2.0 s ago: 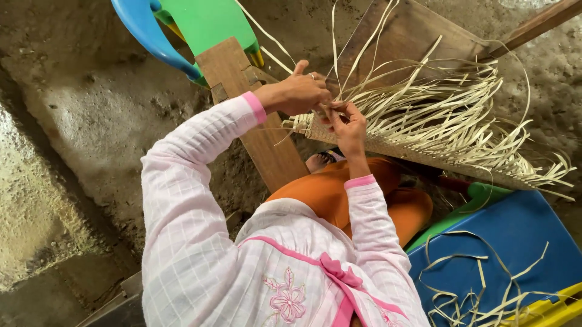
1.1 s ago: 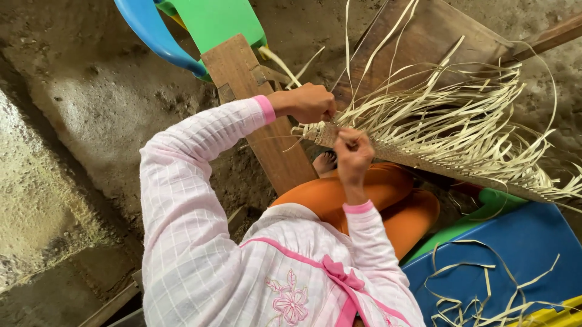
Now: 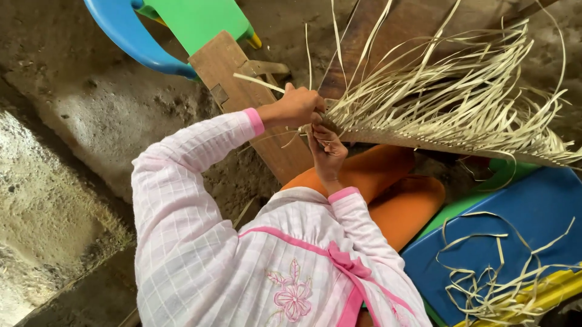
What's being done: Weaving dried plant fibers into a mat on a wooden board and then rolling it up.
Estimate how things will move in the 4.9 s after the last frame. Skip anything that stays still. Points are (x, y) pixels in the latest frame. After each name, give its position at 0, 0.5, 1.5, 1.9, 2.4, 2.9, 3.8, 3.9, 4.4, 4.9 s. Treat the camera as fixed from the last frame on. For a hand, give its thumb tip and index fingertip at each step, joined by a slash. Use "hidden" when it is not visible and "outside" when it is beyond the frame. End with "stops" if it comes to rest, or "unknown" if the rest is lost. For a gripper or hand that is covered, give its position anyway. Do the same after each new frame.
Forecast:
left hand: (318, 123)/(321, 118) (317, 124)/(323, 118) (314, 112)/(318, 114) (312, 109)/(314, 113) (321, 116)/(320, 116) (320, 117)/(323, 114) (321, 120)/(322, 117) (321, 121)/(323, 116) (321, 121)/(323, 115) (322, 113)/(324, 114)
right hand: (310, 133)/(312, 138) (342, 114)/(341, 112) (329, 107)/(335, 107) (322, 123)/(327, 124) (315, 129)/(314, 131) (339, 109)/(341, 111) (339, 119)/(342, 120) (340, 115)/(341, 113) (335, 111)/(337, 109) (324, 124)/(330, 123)

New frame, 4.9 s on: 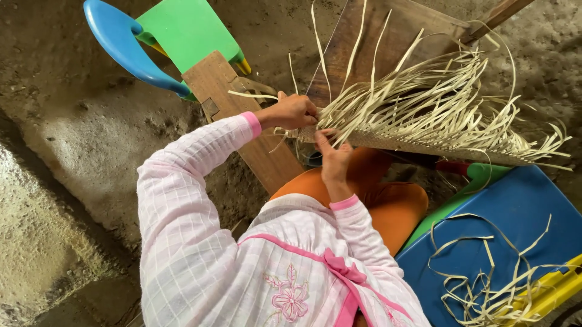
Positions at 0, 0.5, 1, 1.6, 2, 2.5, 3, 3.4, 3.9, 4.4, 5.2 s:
right hand: (316, 130)/(321, 129) (299, 136)/(309, 135) (297, 138)/(308, 136) (357, 119)/(350, 119) (343, 118)/(337, 116) (337, 116)/(333, 115) (331, 117)/(330, 116) (324, 122)/(330, 123) (315, 140)/(315, 138) (350, 119)/(346, 118) (305, 140)/(312, 141)

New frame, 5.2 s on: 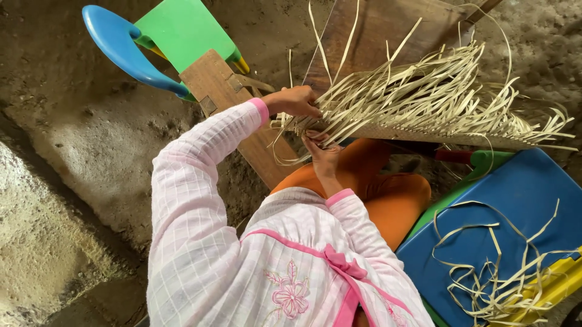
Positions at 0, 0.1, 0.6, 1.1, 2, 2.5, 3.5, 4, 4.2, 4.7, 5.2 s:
partly woven straw mat with loose fiber strands: (418, 109) (417, 108) (414, 107) (409, 116) (397, 119) (405, 111) (424, 103) (419, 101) stops
left hand: (319, 115)/(314, 113) (320, 118)/(314, 114) (316, 119)/(309, 114) (339, 133)/(348, 89) (195, 129)/(205, 118) (138, 149)/(117, 152) (305, 94)/(301, 95) (296, 87)/(297, 94) (269, 44)/(268, 51) (296, 79)/(297, 85) (306, 98)/(304, 93)
right hand: (301, 136)/(308, 136) (300, 137)/(307, 137) (380, 157)/(378, 153) (530, 259)/(504, 243) (274, 168)/(281, 168) (270, 189)/(260, 148) (309, 106)/(311, 105) (309, 103)/(309, 104) (310, 101)/(309, 102) (312, 104)/(310, 106) (317, 107)/(312, 106)

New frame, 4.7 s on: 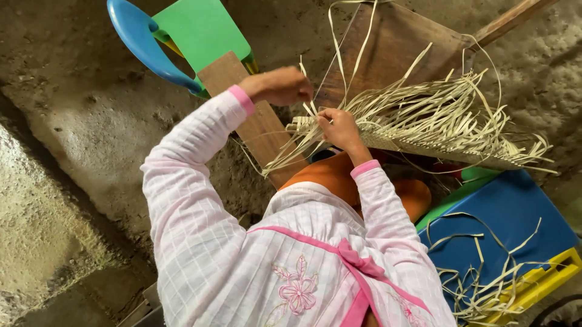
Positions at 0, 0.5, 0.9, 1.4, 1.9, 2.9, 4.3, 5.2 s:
left hand: (305, 94)/(306, 100) (312, 112)/(311, 108) (314, 115)/(314, 113) (295, 86)/(294, 84) (260, 43)/(277, 32) (313, 118)/(309, 118) (283, 16)/(295, 11) (310, 105)/(308, 105)
right hand: (318, 120)/(316, 122) (323, 123)/(318, 121) (320, 120)/(319, 122) (321, 121)/(323, 128) (319, 124)/(319, 126) (319, 126)/(317, 124) (330, 122)/(331, 108) (350, 150)/(348, 145)

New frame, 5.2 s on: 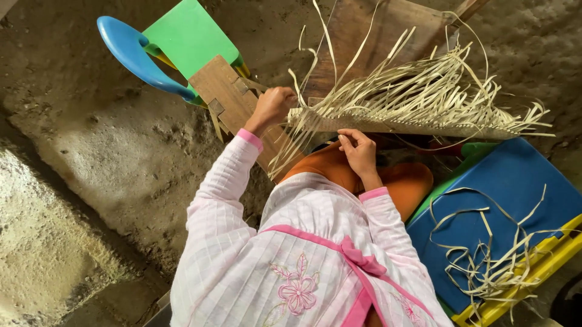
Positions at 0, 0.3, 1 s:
left hand: (298, 99)/(296, 99) (306, 107)/(306, 104) (301, 114)/(300, 107)
right hand: (342, 138)/(339, 134) (338, 141)/(335, 137) (352, 164)/(352, 161)

